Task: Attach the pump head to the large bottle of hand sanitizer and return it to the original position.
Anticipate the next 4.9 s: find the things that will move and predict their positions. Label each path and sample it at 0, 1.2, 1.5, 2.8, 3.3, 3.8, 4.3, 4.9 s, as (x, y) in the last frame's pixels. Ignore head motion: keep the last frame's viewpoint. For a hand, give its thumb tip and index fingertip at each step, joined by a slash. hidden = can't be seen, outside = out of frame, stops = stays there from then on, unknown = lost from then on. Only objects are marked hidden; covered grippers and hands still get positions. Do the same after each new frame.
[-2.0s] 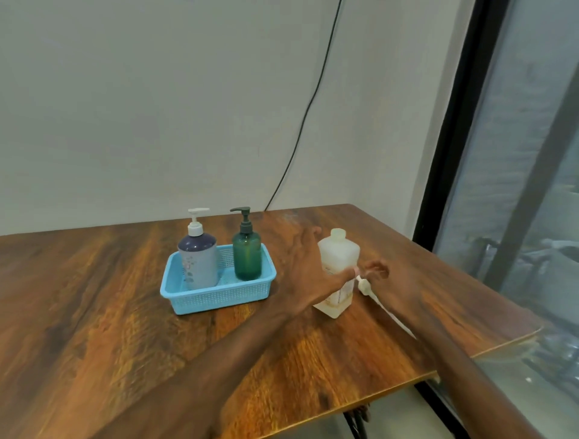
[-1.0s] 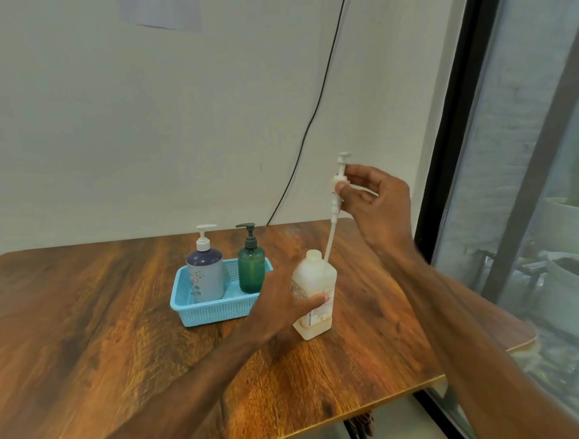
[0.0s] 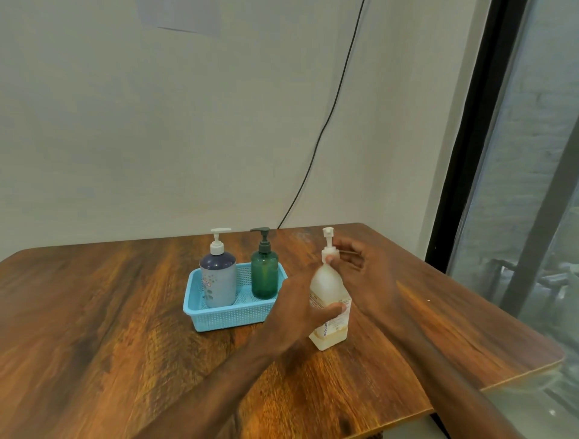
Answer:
large translucent sanitizer bottle: (330, 306) (338, 321) stops
white pump head with tube: (329, 251) (341, 265) stops
left hand: (346, 304)/(326, 259) (361, 330)/(337, 276) (340, 276)/(318, 245) (349, 275)/(338, 246) (354, 279)/(341, 260) (361, 279)/(337, 251) (362, 279)/(345, 252) (355, 275)/(351, 267)
right hand: (328, 255)/(332, 239) (326, 281)/(345, 257) (323, 302)/(346, 269) (322, 306)/(346, 273) stops

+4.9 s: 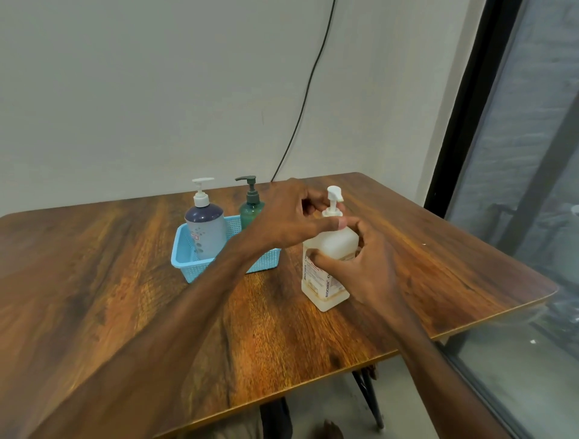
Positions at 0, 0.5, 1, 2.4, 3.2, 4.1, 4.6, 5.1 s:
large translucent sanitizer bottle: (328, 266) (328, 265) (328, 263) (406, 244) stops
white pump head with tube: (333, 208) (333, 209) (331, 207) (416, 196) stops
light blue plastic basket: (223, 252) (223, 252) (223, 252) (223, 252) (228, 240) (232, 217) stops
purple floral pump bottle: (206, 228) (206, 228) (206, 228) (206, 228) (204, 218) (211, 198) stops
green pump bottle: (252, 215) (252, 215) (252, 215) (252, 215) (246, 213) (249, 195) stops
left hand: (346, 218)/(342, 210) (342, 221)/(348, 217) (351, 220)/(330, 209) (240, 252)/(227, 230) (205, 255)/(194, 242) (213, 236)/(200, 212) (274, 238)/(268, 213) (346, 233)/(337, 223)
right hand: (311, 252)/(338, 219) (312, 254)/(338, 218) (312, 279)/(346, 231) (273, 262)/(289, 224) (261, 243)/(264, 235) (258, 226)/(266, 202) (326, 228)/(337, 207) (404, 224)/(463, 193)

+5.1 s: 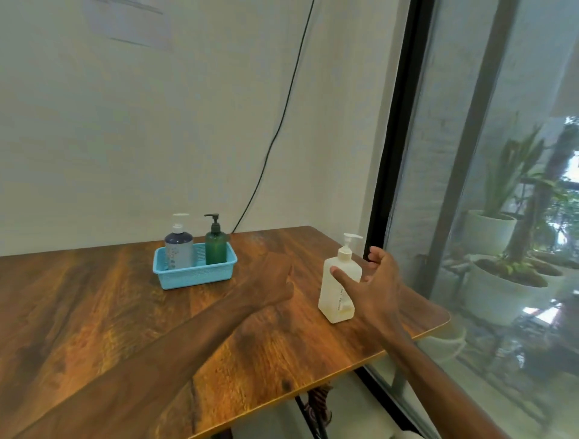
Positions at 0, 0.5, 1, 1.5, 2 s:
large translucent sanitizer bottle: (339, 289) (340, 287) (329, 280) (327, 267) (309, 209)
white pump head with tube: (346, 249) (347, 250) (335, 247) (335, 235) (314, 185)
left hand: (294, 279)/(287, 271) (284, 300)/(278, 288) (287, 301)/(278, 287) (275, 294)/(277, 283) (277, 277)/(280, 261)
right hand: (333, 270)/(372, 248) (321, 294)/(348, 273) (312, 284)/(338, 268) (317, 280)/(336, 264) (297, 217)/(316, 212)

